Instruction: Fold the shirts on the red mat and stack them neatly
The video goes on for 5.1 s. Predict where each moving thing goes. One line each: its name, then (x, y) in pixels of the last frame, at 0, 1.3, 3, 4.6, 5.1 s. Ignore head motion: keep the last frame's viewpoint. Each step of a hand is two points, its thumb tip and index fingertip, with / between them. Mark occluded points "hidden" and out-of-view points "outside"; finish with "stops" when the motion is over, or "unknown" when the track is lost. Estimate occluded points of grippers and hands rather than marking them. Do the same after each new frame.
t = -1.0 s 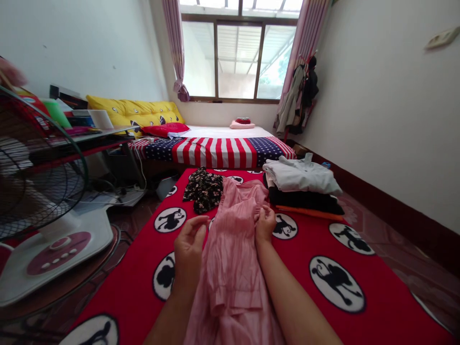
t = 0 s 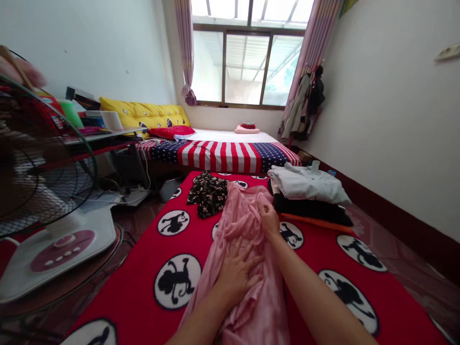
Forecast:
pink button-up shirt: (239, 261) (243, 308) (248, 252) (246, 247) (246, 247)
left hand: (262, 277)/(264, 257) (255, 266)/(257, 246) unknown
right hand: (256, 202)/(258, 208) (262, 242)/(256, 228) (261, 233)/(259, 231) (259, 210)/(257, 206) (255, 222)/(252, 209)

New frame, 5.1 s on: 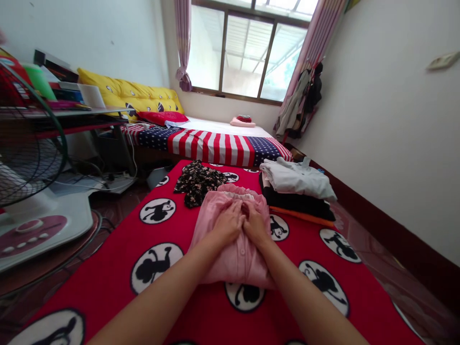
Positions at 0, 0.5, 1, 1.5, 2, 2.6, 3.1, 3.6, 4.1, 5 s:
pink button-up shirt: (232, 238) (235, 237) (235, 236) (236, 236) (234, 237) (234, 238) (235, 239) (234, 274) (235, 237) (231, 269)
left hand: (244, 216)/(244, 204) (238, 219)/(238, 207) (237, 219)/(238, 207) (238, 220)/(238, 207) (236, 220)/(238, 207) (237, 209)/(238, 196) (237, 201)/(232, 194) (234, 248)/(227, 245) (232, 203)/(228, 202) (201, 308)/(223, 279)
right hand: (243, 213)/(241, 200) (267, 218)/(267, 215) (270, 282)/(267, 273) (291, 280)/(288, 281) (229, 227)/(231, 208) (242, 208)/(240, 205) (244, 204)/(255, 190) (258, 240)/(247, 235) (267, 210)/(260, 197) (269, 342)/(249, 314)

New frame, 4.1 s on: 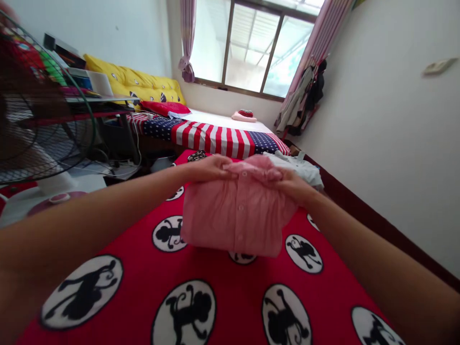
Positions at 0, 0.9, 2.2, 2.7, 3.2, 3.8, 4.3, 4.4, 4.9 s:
pink button-up shirt: (237, 206) (232, 236) (234, 246) (234, 248) (235, 250) (238, 250) stops
left hand: (236, 180)/(232, 181) (208, 261)/(226, 241) (205, 247)/(201, 251) (198, 244)/(195, 229) (181, 256)/(186, 248) (198, 262)/(193, 263) (196, 260)/(192, 261) stops
right hand: (263, 185)/(258, 178) (260, 284)/(245, 265) (260, 264)/(275, 247) (258, 265)/(275, 248) (261, 284)/(273, 263) (282, 277)/(280, 277) (280, 280)/(276, 263) (281, 278)/(277, 262) (285, 274)/(284, 257)

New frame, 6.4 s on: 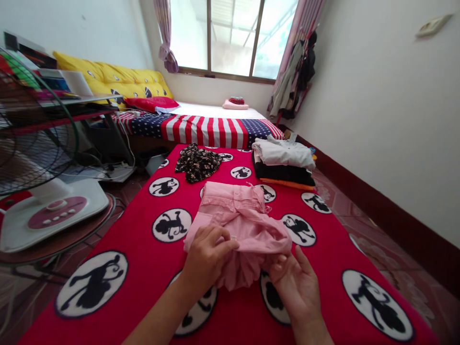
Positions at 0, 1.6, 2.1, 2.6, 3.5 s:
pink button-up shirt: (236, 230) (233, 241) (294, 120) (282, 146) (285, 144)
left hand: (228, 244)/(239, 245) (221, 265)/(224, 256) (277, 120)/(269, 123) (272, 145)/(267, 148) (226, 220)/(232, 221)

